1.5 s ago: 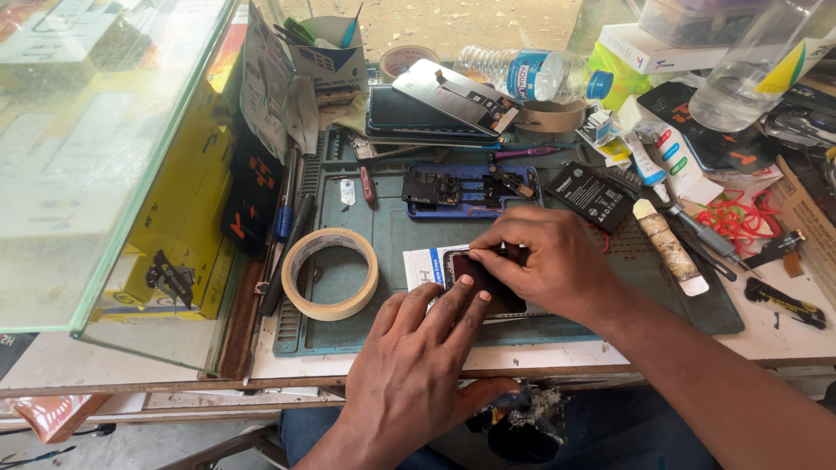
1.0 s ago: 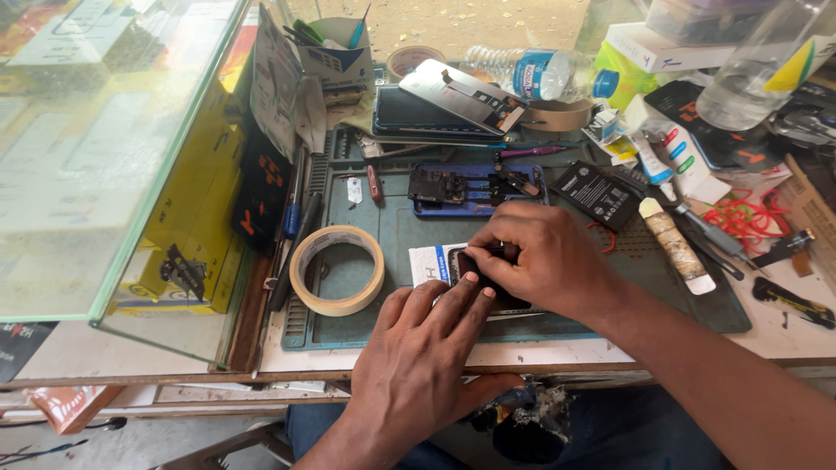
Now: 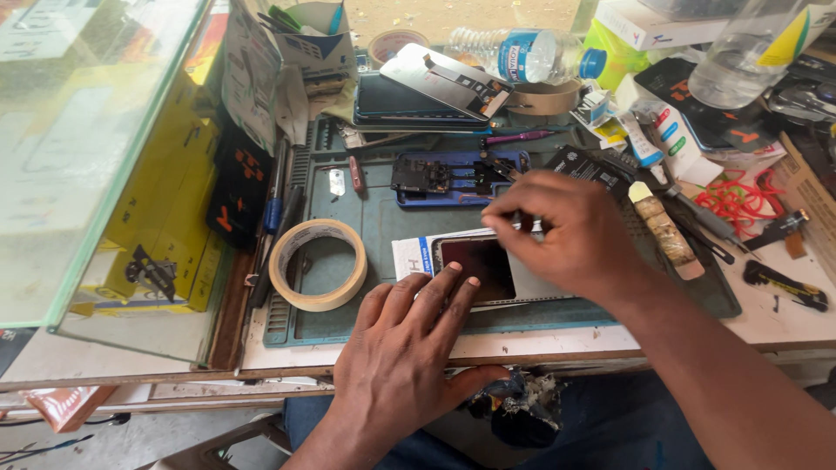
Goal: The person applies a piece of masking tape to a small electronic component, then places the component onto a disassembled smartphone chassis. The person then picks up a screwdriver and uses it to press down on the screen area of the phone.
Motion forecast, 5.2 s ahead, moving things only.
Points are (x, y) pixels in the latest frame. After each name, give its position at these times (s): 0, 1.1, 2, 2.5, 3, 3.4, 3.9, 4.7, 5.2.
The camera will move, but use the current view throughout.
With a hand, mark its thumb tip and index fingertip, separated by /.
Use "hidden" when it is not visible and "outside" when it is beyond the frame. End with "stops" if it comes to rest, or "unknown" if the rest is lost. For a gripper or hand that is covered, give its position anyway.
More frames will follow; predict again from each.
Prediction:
small thin metal blade: (512, 221) (507, 237) (473, 239) (546, 233) (597, 231) (602, 233) (615, 269) (618, 282) (594, 298)
right hand: (489, 223)/(494, 213) (493, 242)/(497, 230) (463, 245)/(467, 235) (535, 242)/(542, 231) (592, 240)/(599, 229) (592, 248)/(598, 234) (603, 286)/(605, 269) (613, 300)/(606, 285) (581, 313)/(584, 296)

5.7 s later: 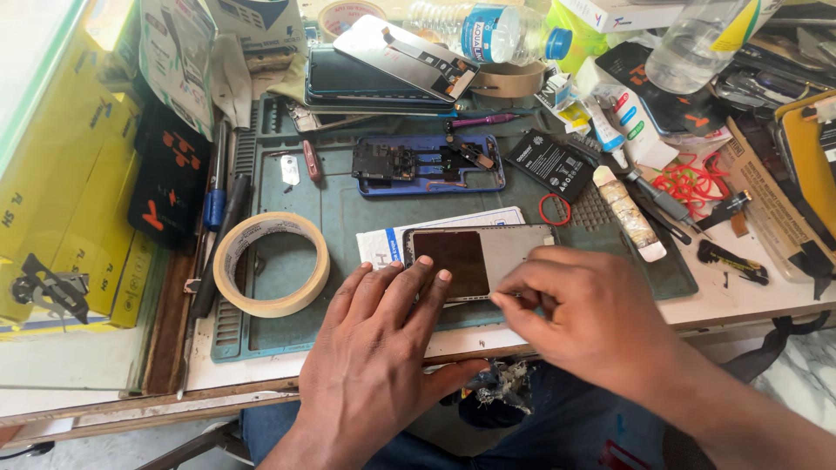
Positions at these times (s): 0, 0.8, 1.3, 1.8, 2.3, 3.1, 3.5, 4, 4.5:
small thin metal blade: (509, 298) (505, 223) (442, 229) hidden hidden hidden hidden hidden hidden
grey phone frame with dark patch: (481, 262) (483, 267) (465, 275) (471, 278) (478, 266) (486, 266) stops
right hand: (499, 301)/(506, 293) (484, 236)/(471, 221) (436, 239)/(429, 226) (436, 245)/(418, 230) (485, 243)/(457, 221) (561, 243)/(540, 220) (467, 240)/(459, 225) (530, 238)/(493, 218) (604, 247)/(577, 220)

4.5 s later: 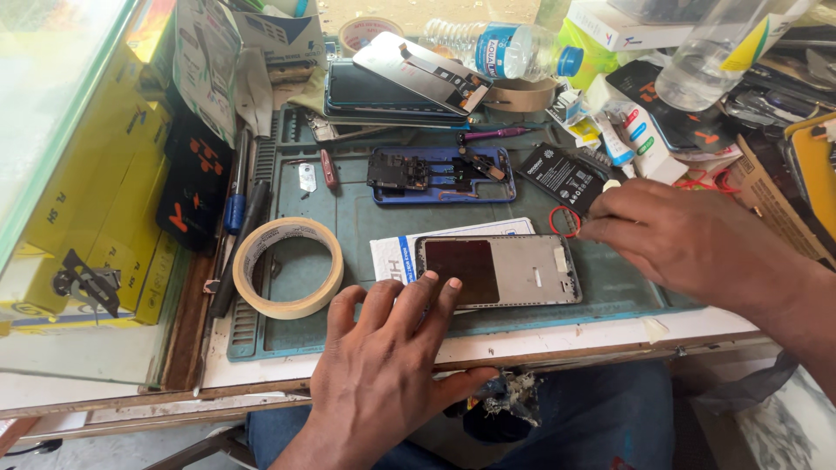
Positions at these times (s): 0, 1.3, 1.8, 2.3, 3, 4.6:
small thin metal blade: hidden (512, 298) (645, 270) (616, 278) stops
grey phone frame with dark patch: (498, 270) (492, 271) (507, 271) (503, 276) (506, 273) (521, 283)
left hand: (488, 379)/(449, 281) (492, 383)/(433, 269) (499, 375)/(441, 287) (497, 391)/(454, 281) (486, 386)/(463, 277) (499, 397)/(477, 275)
right hand: (616, 255)/(590, 228) (514, 311)/(505, 294) (653, 281)/(650, 268) (653, 221)/(651, 202) (584, 230)/(569, 222) outside

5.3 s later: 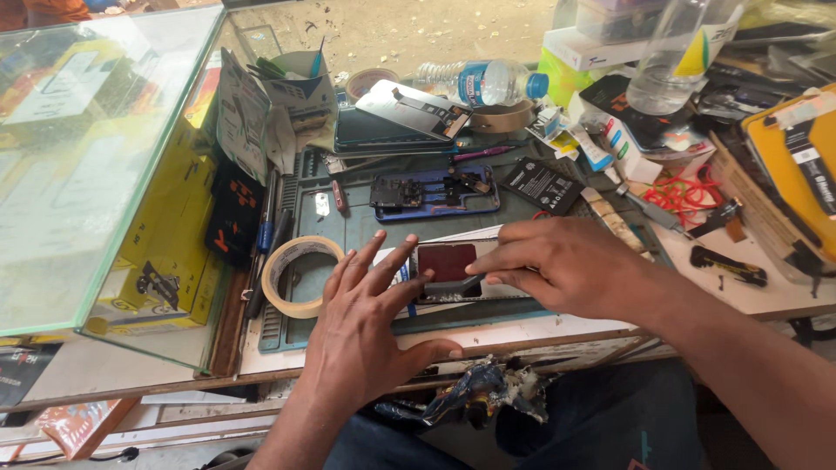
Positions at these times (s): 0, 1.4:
left hand: (457, 354)/(425, 276) (449, 339)/(422, 270)
right hand: (497, 285)/(470, 270) (603, 223)/(582, 197)

